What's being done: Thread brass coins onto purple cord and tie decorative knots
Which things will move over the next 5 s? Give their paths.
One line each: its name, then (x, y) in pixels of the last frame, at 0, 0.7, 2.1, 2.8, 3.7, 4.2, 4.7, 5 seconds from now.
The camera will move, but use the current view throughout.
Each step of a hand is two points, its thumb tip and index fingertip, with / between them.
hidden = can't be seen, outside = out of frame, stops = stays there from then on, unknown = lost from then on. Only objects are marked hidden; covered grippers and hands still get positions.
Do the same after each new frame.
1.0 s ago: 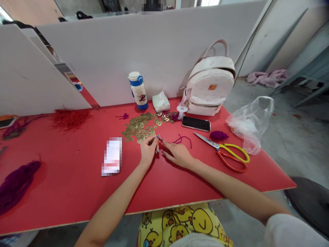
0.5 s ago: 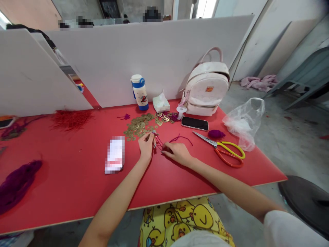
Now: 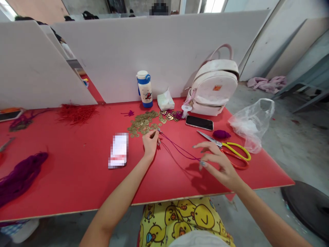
purple cord with threaded brass coins: (162, 134) (167, 138) (170, 138) stops
left hand: (159, 130)/(162, 133) (164, 133)/(166, 137) (168, 137)/(171, 136) (169, 137)/(173, 137) (169, 137)/(172, 137) (169, 137)/(172, 138) (169, 138)/(171, 140) (171, 138)/(173, 140)
right hand: (203, 161)/(201, 169) (189, 131)/(182, 128) (173, 135)/(172, 137) (174, 135)/(173, 136) (172, 137)/(173, 136) (174, 133)/(175, 135) (201, 104)/(202, 107) (220, 91)/(223, 92)

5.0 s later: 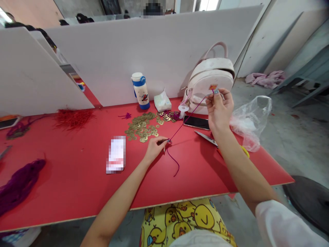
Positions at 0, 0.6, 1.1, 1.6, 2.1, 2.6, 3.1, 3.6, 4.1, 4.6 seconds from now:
right hand: (215, 92)/(218, 92) (168, 143)/(167, 142) (169, 141)/(165, 140) (179, 130)/(179, 135) (196, 117)/(195, 117) (197, 117)/(194, 120) (169, 144)/(169, 142) (167, 146)/(167, 147) (166, 147)/(165, 141) (169, 143)/(168, 145)

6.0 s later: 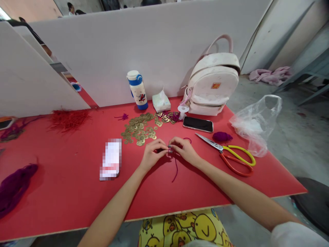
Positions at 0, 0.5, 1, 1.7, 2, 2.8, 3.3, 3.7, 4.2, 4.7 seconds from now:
purple cord with threaded brass coins: (170, 151) (168, 147) (175, 152) (163, 143) (163, 144) (169, 145) stops
left hand: (170, 150)/(169, 151) (167, 145)/(167, 147) (172, 152)/(171, 156) (161, 140)/(161, 142) (161, 140)/(161, 142) (167, 146)/(168, 147) stops
right hand: (169, 145)/(169, 147) (168, 147)/(170, 149) (187, 124)/(188, 136) (176, 140)/(168, 142) (165, 153)/(161, 144) (179, 135)/(178, 144) (180, 136)/(179, 146) (172, 142)/(170, 142) (171, 145)/(168, 145) (170, 145)/(169, 145)

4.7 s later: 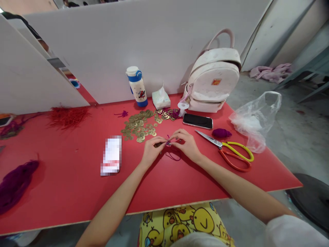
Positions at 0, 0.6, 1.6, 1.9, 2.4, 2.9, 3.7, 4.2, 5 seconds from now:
purple cord with threaded brass coins: (169, 143) (169, 144) (170, 143) (170, 143) (168, 144) (168, 141) (166, 140) (165, 139) (162, 140)
left hand: (167, 143)/(169, 144) (168, 143)/(169, 145) (168, 143)/(169, 143) (168, 143)/(169, 143) (165, 144)/(167, 142) (166, 141)/(166, 140) (165, 139)/(163, 139) (163, 138)/(162, 137) (159, 137)/(158, 137)
right hand: (170, 142)/(168, 141) (169, 144)/(170, 144) (172, 141)/(172, 136) (172, 145)/(171, 139) (196, 119)/(191, 109) (171, 139)/(171, 141) (170, 143)/(169, 143) (168, 145)/(173, 148) (167, 150)/(171, 156)

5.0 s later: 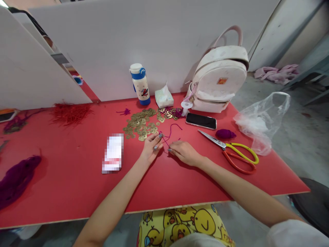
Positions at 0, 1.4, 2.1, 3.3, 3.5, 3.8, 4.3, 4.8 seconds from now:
purple cord with threaded brass coins: (164, 139) (171, 143) (173, 144) (170, 141) (170, 140) (170, 141) (172, 141) (168, 141)
left hand: (162, 136)/(160, 136) (174, 146)/(172, 142) (176, 149)/(171, 145) (170, 141)/(168, 143) (169, 140)/(168, 142) (170, 141)/(169, 144) (172, 144)/(172, 146) (166, 139)/(166, 140)
right hand: (169, 150)/(173, 155) (174, 137)/(175, 138) (177, 135)/(178, 132) (175, 136)/(177, 137) (167, 147)/(174, 141) (167, 146)/(169, 141) (174, 139)/(173, 143) (170, 144)/(172, 151)

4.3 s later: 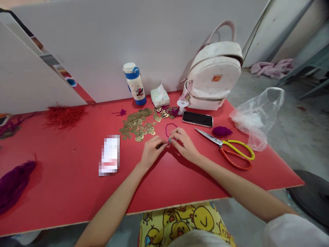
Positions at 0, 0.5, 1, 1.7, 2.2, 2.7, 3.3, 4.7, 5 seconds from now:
left hand: (169, 144)/(168, 146) (163, 139)/(163, 140) (168, 143)/(168, 144) (162, 137)/(161, 138) (161, 138)/(162, 139) (167, 142)/(168, 143) stops
right hand: (170, 139)/(169, 143) (166, 144)/(168, 151) (174, 133)/(171, 137) (179, 129)/(177, 124) (162, 151)/(163, 152) (173, 134)/(173, 140) (174, 134)/(174, 140) (170, 138)/(171, 138) (171, 139)/(172, 139)

